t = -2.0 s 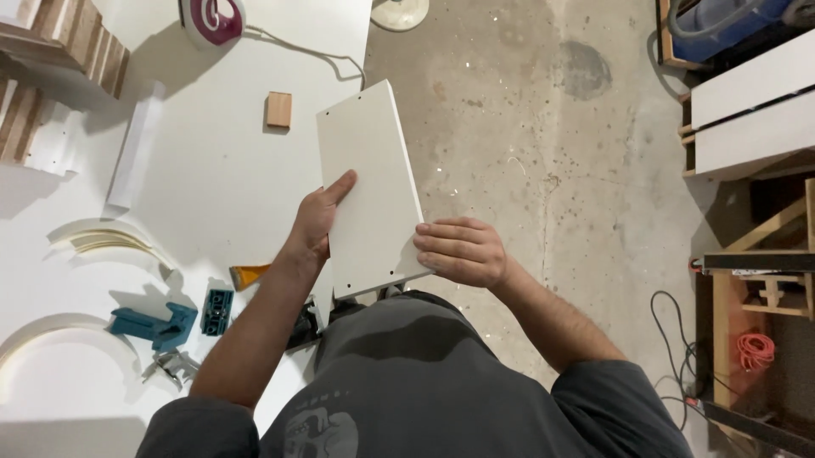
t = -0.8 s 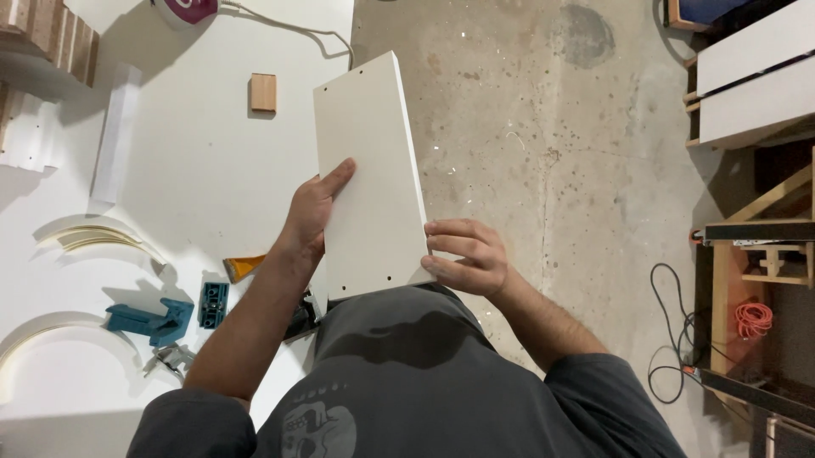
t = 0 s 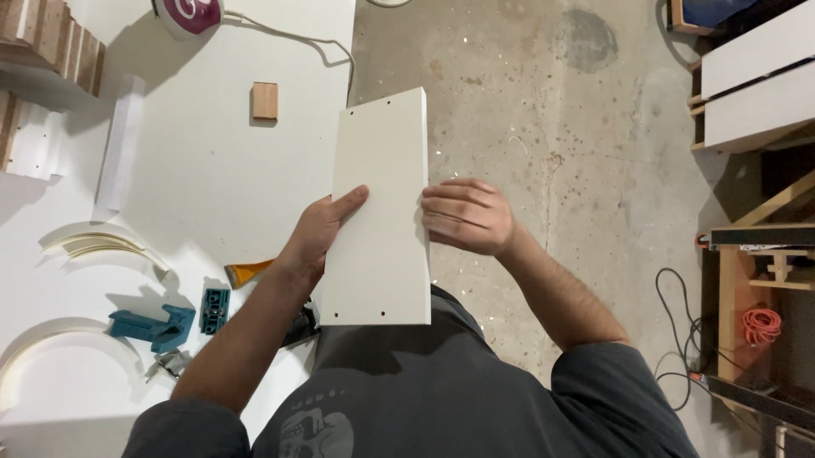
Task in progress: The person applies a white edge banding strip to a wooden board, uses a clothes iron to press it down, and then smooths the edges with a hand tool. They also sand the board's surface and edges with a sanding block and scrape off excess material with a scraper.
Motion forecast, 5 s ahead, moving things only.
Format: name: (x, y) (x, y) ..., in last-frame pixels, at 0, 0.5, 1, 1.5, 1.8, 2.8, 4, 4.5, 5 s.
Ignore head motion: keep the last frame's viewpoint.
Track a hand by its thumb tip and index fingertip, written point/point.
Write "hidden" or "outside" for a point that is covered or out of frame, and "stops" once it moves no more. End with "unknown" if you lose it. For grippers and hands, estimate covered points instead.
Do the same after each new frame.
white board with drilled holes: (379, 211) (379, 221) (379, 226) (353, 155) (327, 150) stops
black hand sander: (301, 327) (301, 327) (301, 327) (301, 327) (301, 327) (279, 324) (260, 326) (266, 354) (241, 398)
worn sandpaper sheet: hidden hidden hidden hidden hidden hidden (256, 329) (263, 358) (178, 420)
left hand: (367, 189)/(371, 201) (372, 190)/(369, 208) (374, 194)/(367, 213) (358, 146)/(334, 148) (331, 143)/(297, 135) (309, 194)/(305, 164) (243, 373)/(241, 373) (300, 378)/(292, 381) (249, 398)/(236, 385)
right hand: (418, 230)/(417, 220) (421, 182)/(419, 171) (419, 139)/(427, 112) (373, 154)/(374, 153) (351, 151)/(350, 144) (278, 334)/(262, 320) (241, 350)/(249, 358) (239, 359)/(244, 372) (245, 395)/(209, 387)

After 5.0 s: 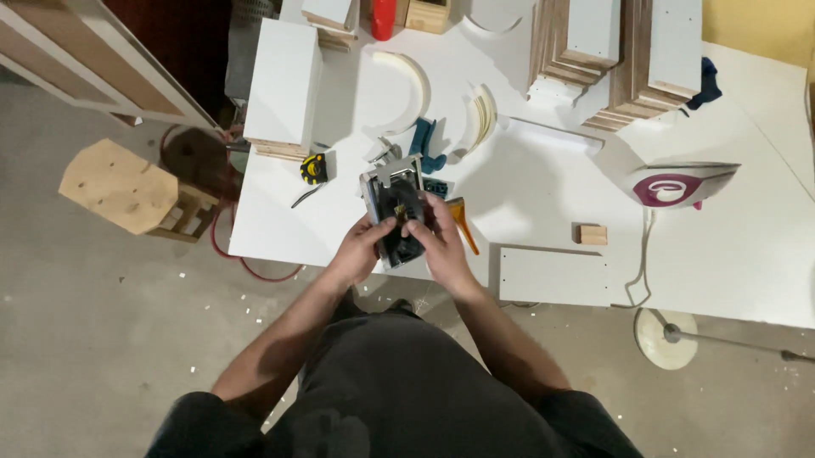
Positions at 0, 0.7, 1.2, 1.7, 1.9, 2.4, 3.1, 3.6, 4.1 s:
black hand sander: (396, 212) (376, 180) (402, 182) (418, 180) (423, 185) (424, 196) (420, 202) (416, 208) (421, 157)
worn sandpaper sheet: (392, 168) (378, 136) (407, 145) (425, 138) (433, 145) (437, 155) (422, 162) (418, 165) (423, 109)
left hand: (394, 218)/(397, 207) (369, 175)/(372, 181) (404, 165)/(399, 156) (423, 156)/(413, 163) (425, 165)/(416, 168) (416, 188)/(413, 184) (424, 193)/(426, 188) (419, 191)/(417, 183) (405, 109)/(405, 134)
right hand: (412, 218)/(419, 192) (389, 194)/(402, 183) (396, 209)/(404, 200) (422, 202)/(426, 192) (466, 161)/(469, 148) (457, 149)/(457, 148) (430, 157)/(427, 153) (416, 153)/(421, 159) (419, 175)/(429, 165)

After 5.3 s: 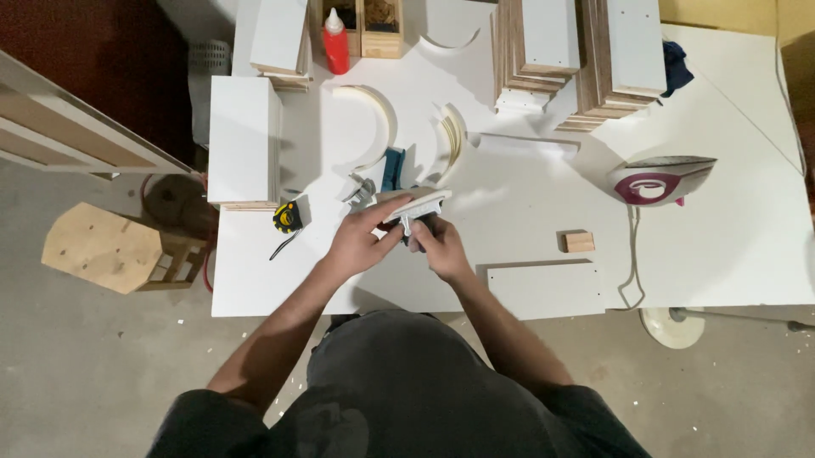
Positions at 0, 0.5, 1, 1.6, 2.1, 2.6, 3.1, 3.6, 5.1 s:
black hand sander: (414, 221) (407, 235) (324, 288) (248, 268) (243, 264) stops
worn sandpaper sheet: (415, 205) (360, 160) (235, 228) (165, 273) (351, 231) (441, 260) (447, 296) (409, 312) (383, 321)
left hand: (401, 225)/(407, 193) (360, 208)/(380, 188) (175, 249)/(166, 234) (86, 305)/(84, 292) (296, 234)/(292, 226) (402, 244)/(400, 236) (426, 263)/(434, 256) (407, 288)/(420, 290) (405, 316)/(434, 312)
right hand: (405, 224)/(412, 238) (392, 240)/(410, 262) (307, 296)/(320, 286) (277, 250)/(279, 249) (387, 232)/(392, 236) (477, 282)/(476, 286) (455, 334)/(468, 329) (421, 329)/(422, 332) (391, 341)/(380, 345)

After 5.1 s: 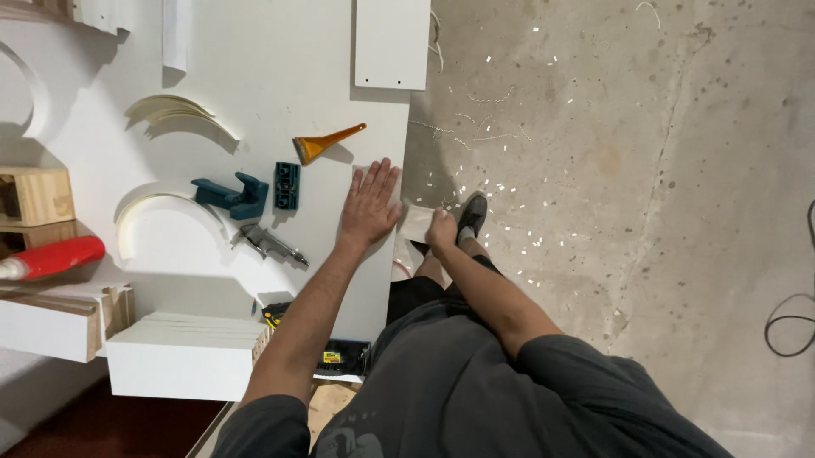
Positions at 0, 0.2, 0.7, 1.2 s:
worn sandpaper sheet: (407, 219) (437, 215) (345, 201) (330, 135)
left hand: (399, 203)/(398, 169) (363, 214)/(359, 184) (326, 201)/(322, 189) (317, 149)/(305, 148)
right hand: (435, 206)/(439, 215) (455, 202)/(457, 206) (358, 254)/(354, 237) outside

